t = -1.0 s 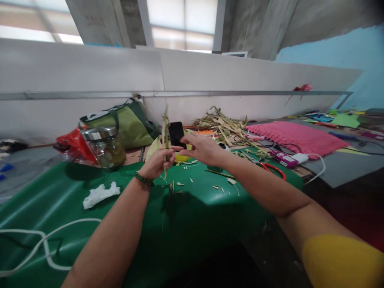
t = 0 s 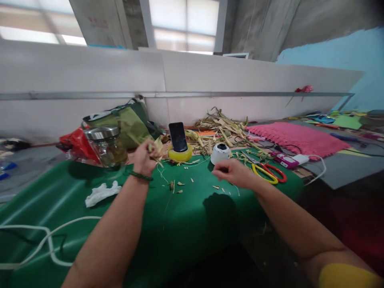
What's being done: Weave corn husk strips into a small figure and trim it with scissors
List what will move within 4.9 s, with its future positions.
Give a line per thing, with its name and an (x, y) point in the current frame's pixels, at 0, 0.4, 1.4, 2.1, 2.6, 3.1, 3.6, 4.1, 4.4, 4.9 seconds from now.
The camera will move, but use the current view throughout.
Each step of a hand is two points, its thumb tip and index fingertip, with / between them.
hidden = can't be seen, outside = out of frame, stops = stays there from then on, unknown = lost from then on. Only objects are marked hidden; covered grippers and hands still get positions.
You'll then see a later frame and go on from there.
pale corn husk strip: (150, 148) (127, 143) hidden (116, 140) (116, 144) (149, 139) (132, 142) (126, 142) (118, 144) (119, 141)
left hand: (158, 139)/(155, 147) (140, 139)/(140, 143) unknown
right hand: (216, 171)/(217, 175) (219, 191)/(217, 194) (201, 170)/(197, 172) (204, 172)/(193, 166) (233, 122)/(230, 114) (167, 151)/(162, 144) (209, 186)/(202, 185) (207, 145)/(204, 141) (259, 110)/(254, 97) (179, 171)/(175, 174)

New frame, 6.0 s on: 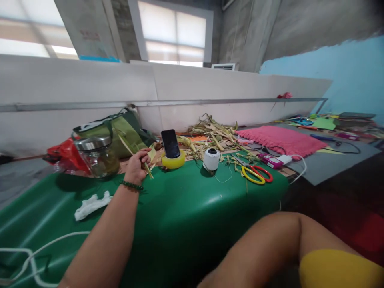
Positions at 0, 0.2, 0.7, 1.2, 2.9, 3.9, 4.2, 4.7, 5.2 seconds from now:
pale corn husk strip: (132, 152) (131, 150) (111, 152) (141, 157) (156, 154) (160, 156) (151, 169) (154, 153) (147, 155)
left hand: (148, 153)/(149, 150) (147, 152)/(149, 150) (128, 146)/(134, 146) (148, 165)/(145, 164) (163, 155)/(156, 157) (161, 153)/(161, 159) (134, 150)/(133, 156) (166, 155)/(164, 160) (155, 148)/(154, 155)
right hand: outside (195, 203)/(185, 212) (167, 179)/(167, 182) (159, 192)/(158, 193) (163, 166)/(167, 168) (166, 166)/(168, 173) (162, 176)/(168, 181) (163, 166)/(168, 173) (164, 167)/(167, 172)

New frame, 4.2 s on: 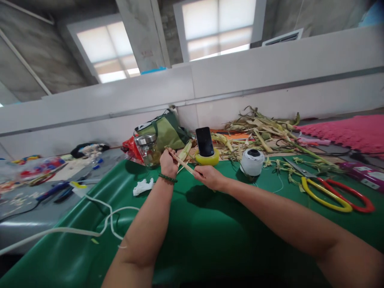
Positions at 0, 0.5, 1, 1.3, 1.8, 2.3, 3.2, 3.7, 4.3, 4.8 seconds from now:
scissors with red and yellow handles: (322, 186) (322, 186) (322, 186) (322, 186) (322, 186) (322, 186) (313, 183) (360, 175) (290, 189) (260, 198)
pale corn husk strip: (185, 165) (188, 150) (181, 151) (191, 145) (181, 152) (202, 148) (195, 165) (194, 169) (197, 174) (200, 178)
left hand: (172, 146)/(171, 151) (199, 153)/(197, 157) (189, 145)/(188, 152) (199, 155)/(196, 157) (183, 142)/(187, 148) (160, 140)/(155, 134) (209, 157)/(206, 164) (207, 156)/(206, 161) (209, 155)/(210, 161) (214, 162)/(217, 167)
right hand: (194, 173)/(199, 179) (195, 163)/(200, 171) (196, 165)/(198, 170) (197, 163)/(199, 169) (196, 168)/(200, 173) (221, 157)/(227, 162) (318, 184)/(317, 184) (342, 178)/(346, 167) (300, 207)/(270, 173) (250, 206)/(246, 190)

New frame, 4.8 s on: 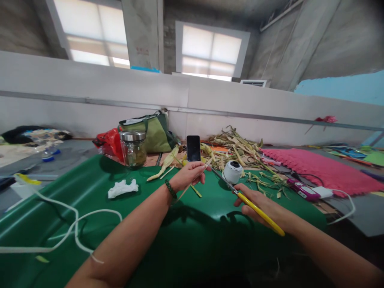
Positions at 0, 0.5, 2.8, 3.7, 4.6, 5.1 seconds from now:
scissors with red and yellow handles: (246, 200) (247, 203) (281, 197) stops
pale corn husk strip: (193, 181) (192, 188) (179, 147) (184, 151) (177, 147) (176, 148)
green corn husk strip: hidden hidden hidden (194, 157) (193, 167) (194, 162)
left hand: (209, 167)/(210, 172) (214, 173)/(213, 180) (193, 154)/(193, 159) (199, 158)/(192, 166) (196, 154)/(190, 161) (194, 152)/(187, 162)

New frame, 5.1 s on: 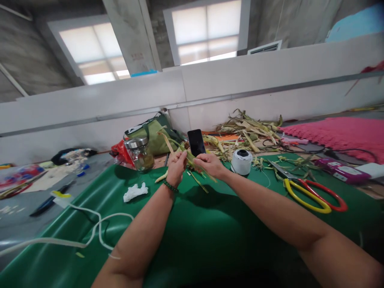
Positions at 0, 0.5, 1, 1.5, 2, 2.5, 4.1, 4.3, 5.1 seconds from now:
pale corn husk strip: (171, 149) (155, 149) (157, 148) (173, 148) (169, 150) (161, 150) (169, 146) (176, 147) hidden
left hand: (190, 150)/(185, 161) (176, 144)/(178, 151) (181, 147)/(179, 151) (195, 155)/(187, 161) (189, 151)/(183, 158) (177, 144)/(182, 150) (181, 145)/(185, 156) (178, 150)/(174, 140) (202, 160)/(200, 167)
right hand: (191, 161)/(196, 168) (192, 160)/(199, 170) (195, 162)/(198, 165) (196, 155)/(200, 164) (194, 161)/(197, 162) (192, 170)/(196, 170) (189, 170)/(191, 175) (197, 166)/(202, 173) unknown

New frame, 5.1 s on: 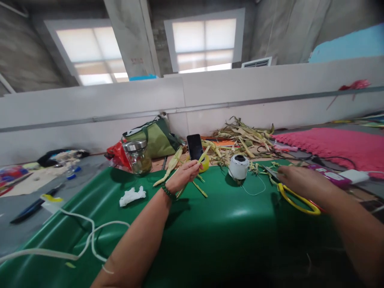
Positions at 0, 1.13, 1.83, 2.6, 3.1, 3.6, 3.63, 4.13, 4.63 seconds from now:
scissors with red and yellow handles: hidden (326, 175) (245, 198) (243, 203) (285, 184) (292, 189) stops
green corn husk strip: (195, 166) (185, 179) (190, 179) (189, 189) (180, 161) (187, 158) (188, 158) (194, 156) (200, 154)
left hand: (203, 164)/(201, 171) (193, 159)/(192, 164) (203, 168)/(203, 174) (209, 172)/(208, 179) (189, 154)/(193, 160) (202, 169)/(212, 166) (202, 169)/(212, 166) (208, 174)/(214, 162) (202, 164)/(201, 166)

